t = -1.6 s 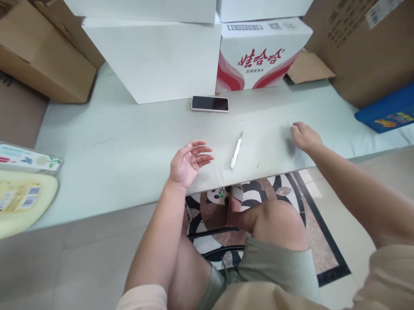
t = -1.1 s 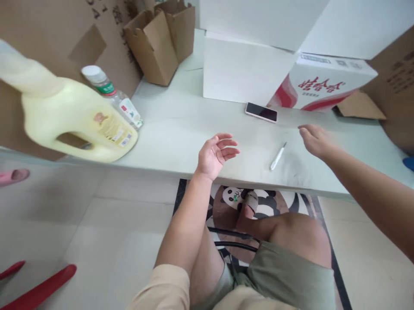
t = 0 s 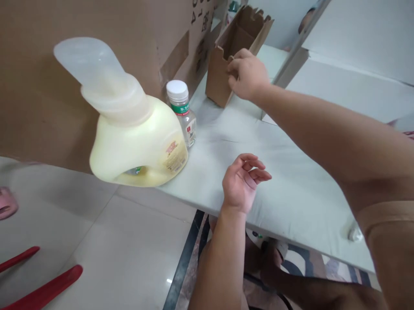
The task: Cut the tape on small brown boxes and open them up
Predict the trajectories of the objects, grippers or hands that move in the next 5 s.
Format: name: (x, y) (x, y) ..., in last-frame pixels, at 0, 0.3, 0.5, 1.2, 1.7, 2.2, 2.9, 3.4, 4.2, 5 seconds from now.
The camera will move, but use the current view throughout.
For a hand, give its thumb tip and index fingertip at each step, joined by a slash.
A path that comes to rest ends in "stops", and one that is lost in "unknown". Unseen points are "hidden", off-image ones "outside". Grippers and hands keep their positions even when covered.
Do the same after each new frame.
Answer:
small brown cardboard box: (228, 62) (258, 123) (313, 192) (323, 218) (321, 203) (322, 200) (318, 190) (323, 202) (312, 162) (302, 202)
left hand: (243, 160)/(253, 161) (216, 173)/(223, 171) (271, 178)/(275, 166) (350, 218)/(352, 220) (380, 212)/(349, 213) (382, 234)/(348, 218) (377, 208)/(344, 198) (384, 215)/(351, 187) (311, 170)/(302, 169) (351, 197)/(326, 169)
right hand: (232, 81)/(228, 81) (331, 146)/(327, 146) outside outside outside outside outside outside outside/(394, 218) outside/(406, 250)

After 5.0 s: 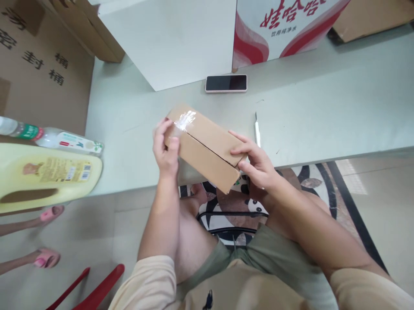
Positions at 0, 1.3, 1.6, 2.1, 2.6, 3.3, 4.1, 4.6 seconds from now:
small brown cardboard box: (206, 151) (231, 149) (230, 151) (230, 150) (229, 153) (230, 149) (203, 132) (200, 134)
white utility knife: (257, 132) (335, 100) (279, 143) (257, 133) (250, 140) (269, 149) (266, 121) (266, 121)
left hand: (174, 139)/(168, 122) (200, 141)/(197, 128) (203, 143)/(200, 129) stops
right hand: (237, 164)/(228, 155) (288, 122)/(320, 102) (235, 153)/(252, 142) (246, 134)/(236, 135) (238, 139)/(223, 136) (254, 146)/(235, 146) (253, 140)/(246, 137) (257, 164)/(241, 134)

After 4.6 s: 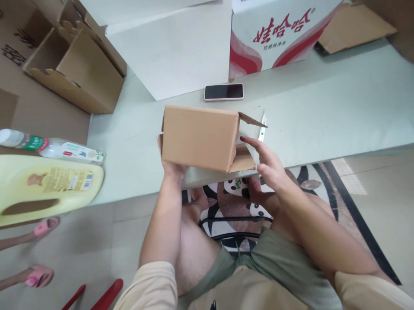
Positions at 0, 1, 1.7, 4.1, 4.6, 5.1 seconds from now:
small brown cardboard box: (202, 139) (228, 146) (216, 140) (220, 130) outside (342, 27)
left hand: (159, 135)/(173, 138) (193, 165)/(195, 145) (177, 148)/(175, 145) (172, 127)/(181, 127) (183, 128)/(193, 132) (179, 125)/(189, 129)
right hand: (258, 166)/(241, 139) (246, 167)/(254, 135) (241, 169)/(245, 143) (273, 143)/(277, 153) outside (325, 93)/(307, 119)

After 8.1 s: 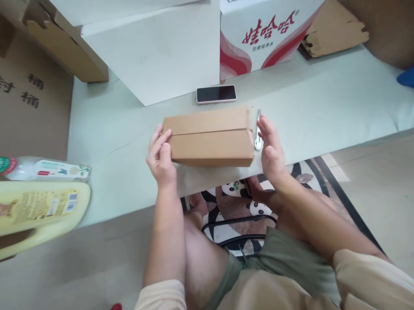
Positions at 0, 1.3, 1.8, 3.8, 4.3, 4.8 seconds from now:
small brown cardboard box: (208, 138) (217, 162) (221, 161) (229, 165) (222, 161) (210, 156)
white utility knife: (258, 131) (258, 131) (253, 128) (250, 169) (275, 127) (264, 119)
left hand: (166, 143)/(169, 133) (184, 146)/(181, 131) (184, 147)/(181, 132) (200, 150)/(197, 137) (185, 147)/(180, 134) (179, 141)/(176, 140)
right hand: (262, 147)/(253, 120) (245, 150)/(236, 138) (259, 140)/(253, 131) (236, 167)/(228, 166) (262, 137)/(266, 118) (243, 152)/(235, 145)

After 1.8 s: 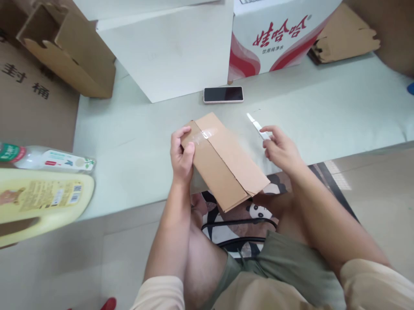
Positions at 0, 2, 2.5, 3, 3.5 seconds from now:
small brown cardboard box: (225, 161) (231, 166) (226, 162) (215, 156) (220, 134)
white utility knife: (260, 129) (255, 169) (283, 130) (272, 121) (272, 121)
left hand: (192, 144)/(188, 129) (207, 148)/(204, 135) (192, 144)/(188, 131) (185, 138)/(182, 137) (190, 143)/(181, 138)
right hand: (265, 142)/(259, 132) (244, 166)/(236, 165) (269, 139)/(273, 120) (249, 153)/(240, 145) (269, 141)/(259, 129)

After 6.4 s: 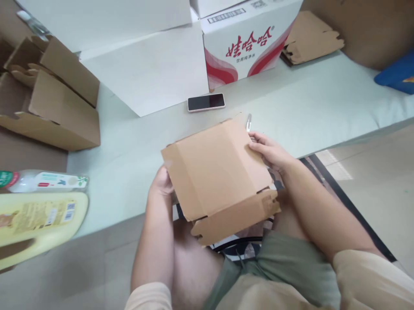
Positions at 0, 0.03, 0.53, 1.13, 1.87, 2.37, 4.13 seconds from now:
small brown cardboard box: (219, 179) (219, 181) (225, 173) (207, 136) (398, 68) (294, 46) (294, 46)
small brown cardboard box: (52, 114) (52, 114) (52, 114) (52, 114) (52, 114) (52, 114) (196, 159)
left hand: (178, 159)/(184, 161) (182, 162)/(188, 162) (192, 158)/(191, 154) (160, 144)/(164, 142) (147, 148)/(157, 153) (148, 143)/(161, 149) (71, 193)/(97, 172)
right hand: (248, 142)/(243, 138) (246, 144)/(241, 139) (252, 128)/(249, 137) (241, 146)/(242, 146) outside unknown

